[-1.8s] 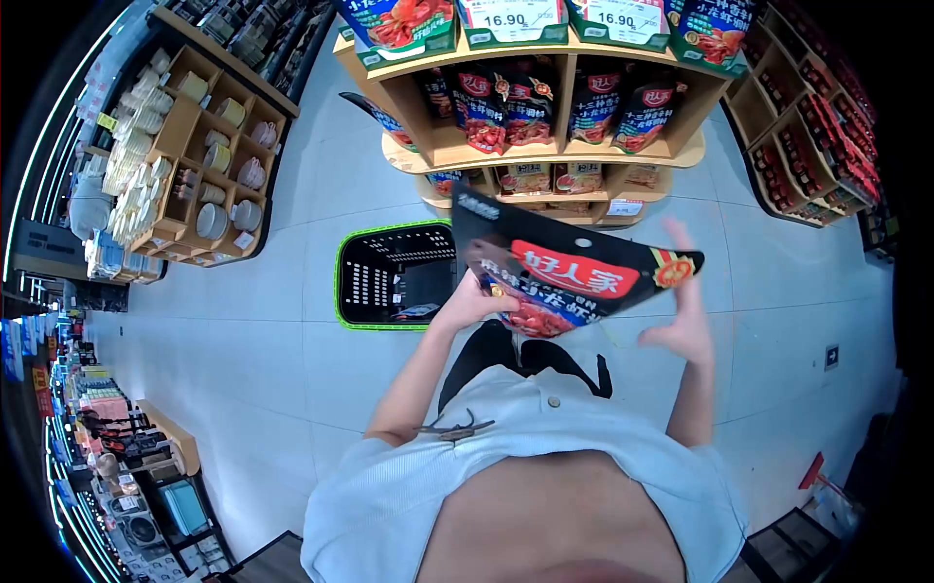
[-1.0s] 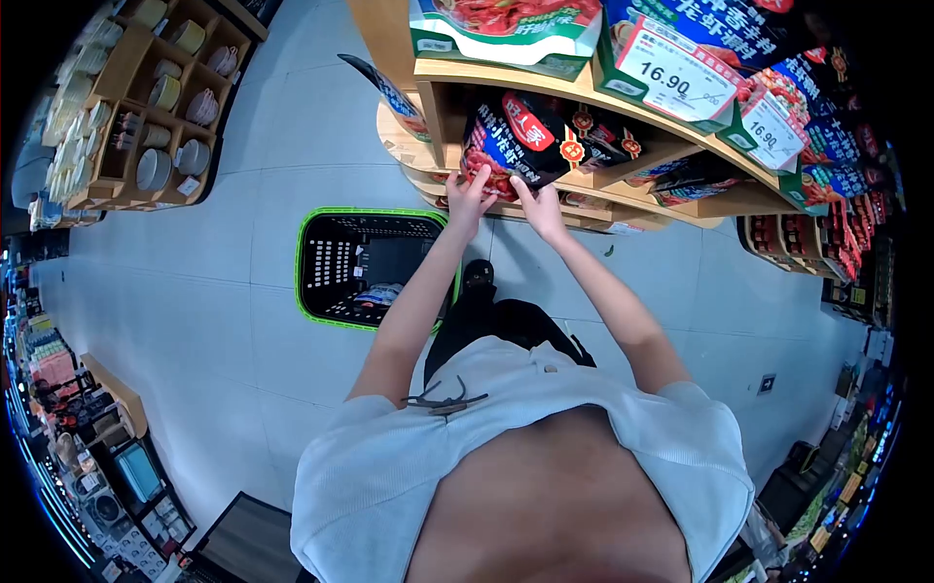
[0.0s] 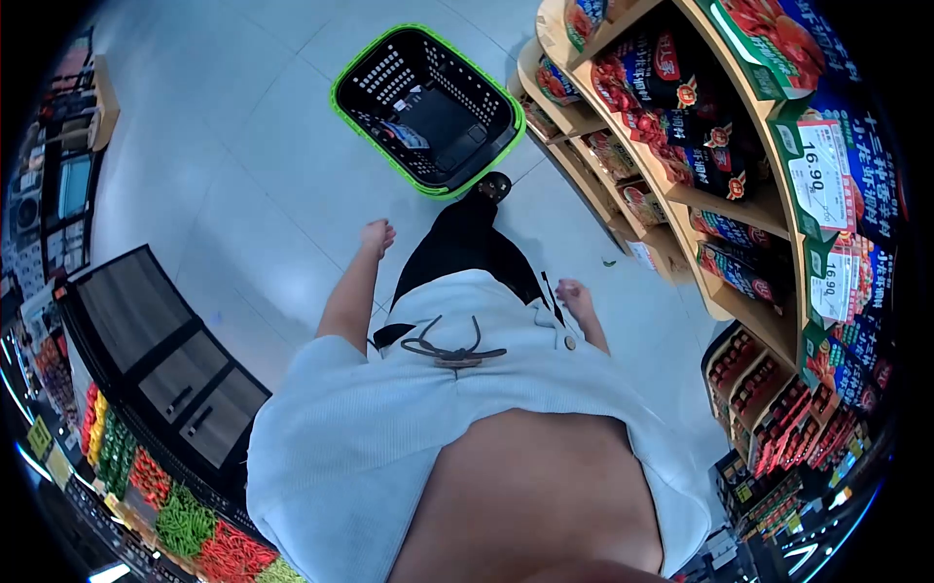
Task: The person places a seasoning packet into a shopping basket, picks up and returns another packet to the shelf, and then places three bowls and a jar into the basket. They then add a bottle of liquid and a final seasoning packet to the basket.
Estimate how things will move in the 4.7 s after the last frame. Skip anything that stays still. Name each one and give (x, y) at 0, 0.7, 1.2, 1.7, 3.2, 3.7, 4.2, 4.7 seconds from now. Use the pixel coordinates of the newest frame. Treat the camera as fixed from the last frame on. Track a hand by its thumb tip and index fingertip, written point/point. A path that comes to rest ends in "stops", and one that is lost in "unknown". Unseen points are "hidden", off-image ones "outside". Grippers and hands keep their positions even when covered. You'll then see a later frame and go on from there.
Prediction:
black and blue garlic seasoning packet with orange base: (404, 136) (404, 136) (400, 134) (389, 133) (368, 380) (364, 382) (355, 372) (334, 354)
left hand: (387, 221)/(389, 222) (367, 136)/(370, 134) (394, 128)/(386, 124) (384, 144)/(375, 133) (293, 406)/(309, 387) (286, 409)/(305, 389) (280, 411)/(298, 388) (285, 390)/(301, 366)
right hand: (560, 287)/(558, 282) (434, 160)/(429, 156) (400, 151)/(405, 145) (405, 148)/(404, 146) (333, 426)/(348, 417) (310, 428)/(335, 416) (306, 428)/(339, 418) (295, 428)/(324, 417)

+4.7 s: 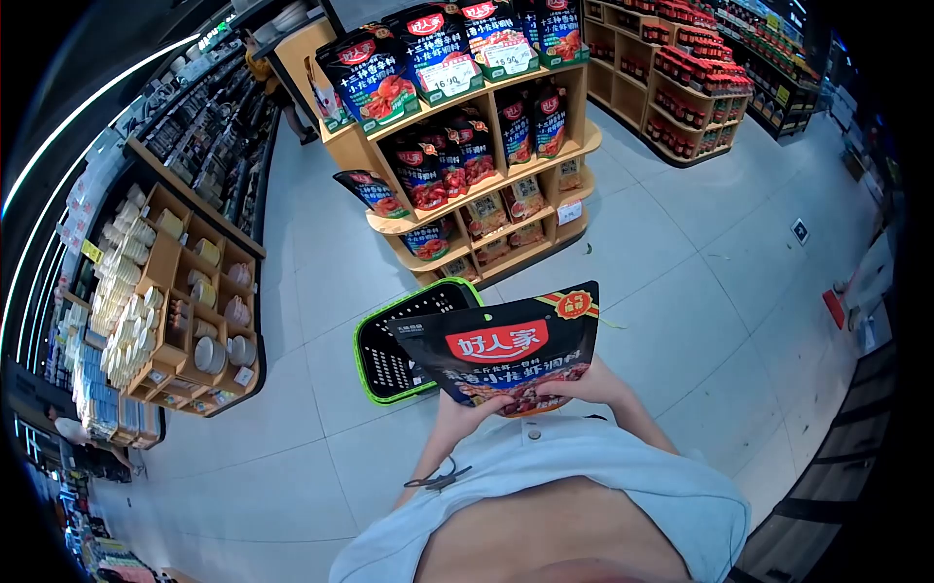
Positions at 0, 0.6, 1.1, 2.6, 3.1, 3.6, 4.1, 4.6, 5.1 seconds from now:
black and blue garlic seasoning packet with orange base: (504, 354) (568, 262) (580, 136) (485, 11) (485, 17) (489, 31) stops
left hand: (510, 400)/(491, 367) (562, 298)/(553, 289) (586, 166)/(570, 155) (475, 6)/outside (482, 16)/(457, 4) (485, 35)/(456, 28) (478, 31)/(456, 30) (497, 30)/(486, 10) (496, 85)/(497, 80)
right hand: (542, 392)/(538, 356) (598, 300)/(594, 291) (610, 156)/(605, 152) (496, 4)/outside (498, 19)/(512, 3) (502, 30)/(520, 10) (503, 30)/(520, 9) (507, 39)/(514, 24) (539, 98)/(535, 91)

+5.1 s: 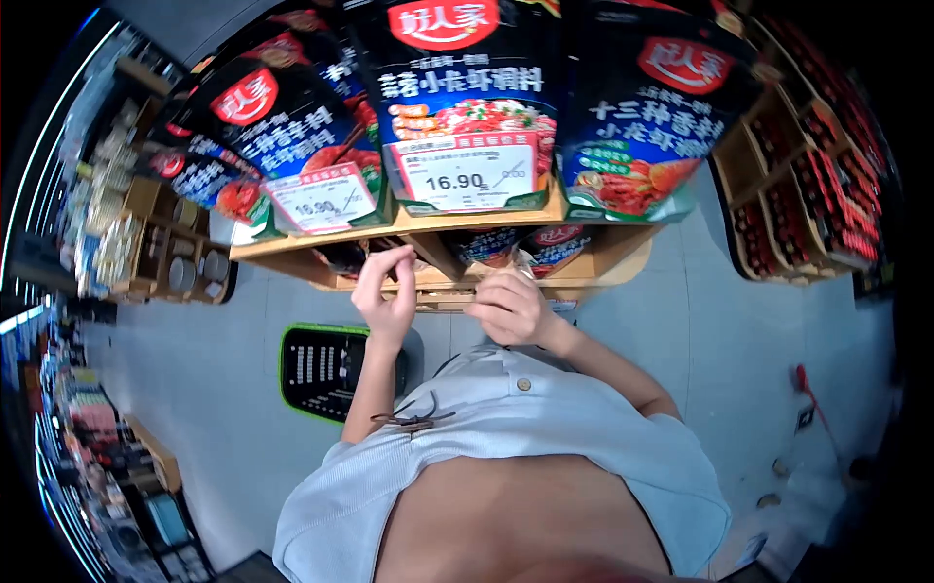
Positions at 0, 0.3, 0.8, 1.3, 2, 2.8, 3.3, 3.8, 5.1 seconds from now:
black shopping basket with green handles: (339, 372) (339, 372) (339, 372) (339, 372) (328, 374) (324, 376) (297, 399) (307, 384) (334, 373)
left hand: (403, 260)/(406, 251) (418, 400)/(415, 397) (469, 489)/(475, 488) (397, 488)/(402, 486) (324, 444)/(327, 443) (347, 488)/(353, 487) (338, 543)/(344, 543) (270, 479)/(275, 480) (273, 361)/(276, 361)
right hand: (482, 314)/(474, 307) (463, 352)/(463, 352) (411, 376)/(410, 378) (402, 362)/(408, 360) (369, 351)/(378, 343) (361, 347)/(374, 341) (314, 426)/(322, 424) (343, 422)/(348, 424) (269, 387)/(280, 378)

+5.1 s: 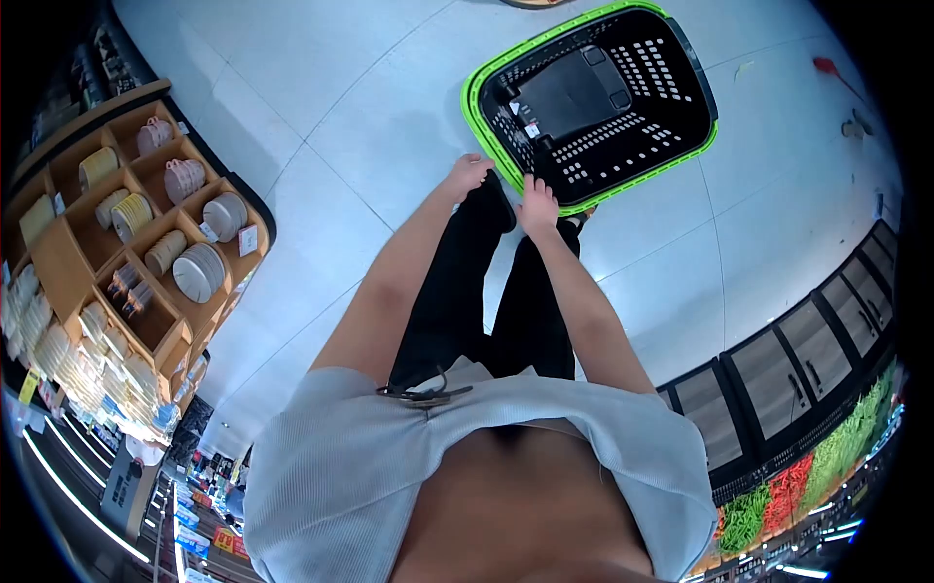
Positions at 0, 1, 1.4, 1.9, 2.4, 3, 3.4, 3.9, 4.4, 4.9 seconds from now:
black shopping basket with green handles: (588, 108) (597, 126) (592, 168) (603, 402) (594, 514) (467, 501) (393, 456) (336, 444) (297, 462) (260, 445)
left hand: (493, 161)/(486, 161) (499, 154)/(493, 149) (521, 166)/(557, 199) (733, 302)/(718, 332) (734, 428)/(710, 426) (494, 486)/(466, 499) (406, 473)/(408, 458) (344, 458)/(344, 449) (280, 465)/(278, 457) (242, 463)/(232, 462)
right hand: (519, 210)/(529, 176) (542, 224)/(547, 211) (552, 249)/(564, 233) (686, 370)/(668, 382) (738, 417)/(760, 410) (521, 475)/(509, 465) (419, 484)/(403, 477) (354, 455)/(340, 447) (287, 471)/(278, 462) (248, 462)/(243, 452)

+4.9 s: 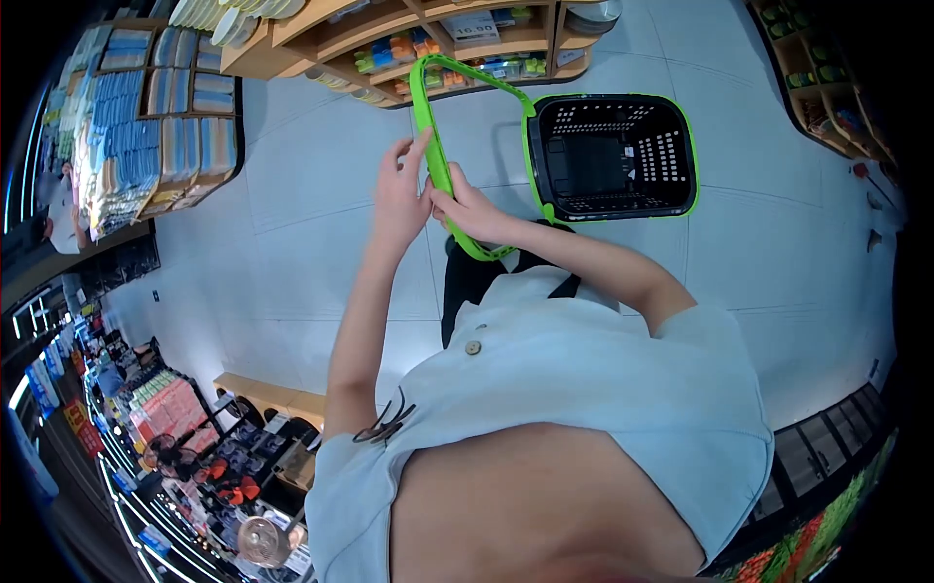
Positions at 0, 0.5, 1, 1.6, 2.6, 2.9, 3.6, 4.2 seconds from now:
black shopping basket with green handles: (610, 157) (531, 125) (437, 182) (341, 193) (256, 197) (242, 193) (189, 177) (167, 168)
left hand: (433, 173)/(432, 140) (388, 164)/(391, 157) (323, 221)/(331, 215) (261, 235)/(270, 234) (208, 222)/(216, 218) (201, 203)/(210, 198) (168, 184)/(174, 175) (163, 143)/(167, 119)
right hand: (432, 196)/(431, 171) (384, 207)/(393, 199) (331, 247)/(341, 244) (268, 243)/(274, 242) (209, 247)/(213, 246) (202, 227)/(206, 225) (165, 201)/(171, 199) (150, 165)/(157, 161)

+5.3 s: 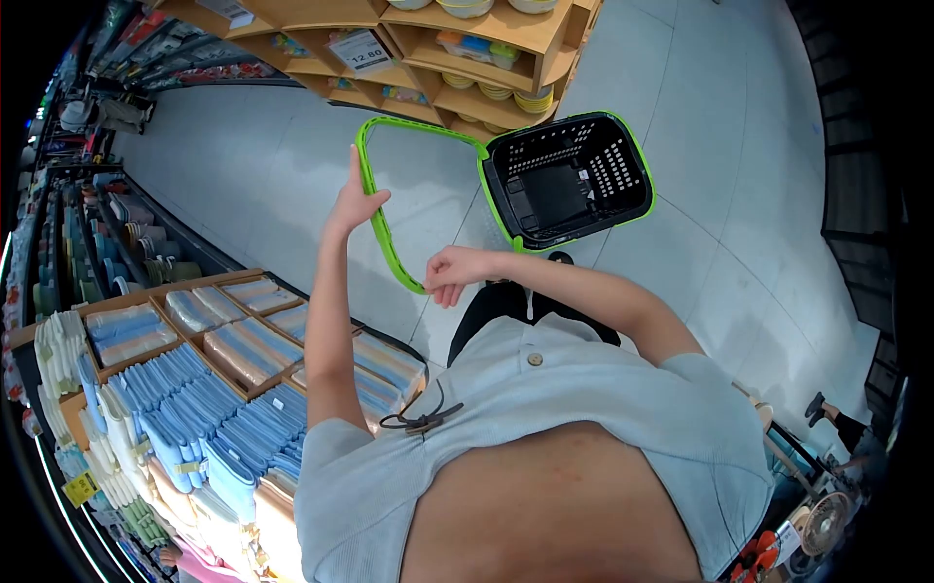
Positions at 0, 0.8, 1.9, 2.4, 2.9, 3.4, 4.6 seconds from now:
small stack of white bowls with yellow rims: outside outside outside outside outside outside (657, 197)
left hand: (384, 193)/(349, 146) (346, 208)/(339, 222) (353, 283)/(335, 272) (477, 196)/(478, 190) (584, 147)/(577, 146) outside (658, 202)/(638, 174)
right hand: (427, 280)/(436, 290) (494, 255)/(489, 262) (515, 253)/(519, 255) (615, 288)/(616, 289) (686, 153)/(680, 167) outside (669, 192)/(659, 188)

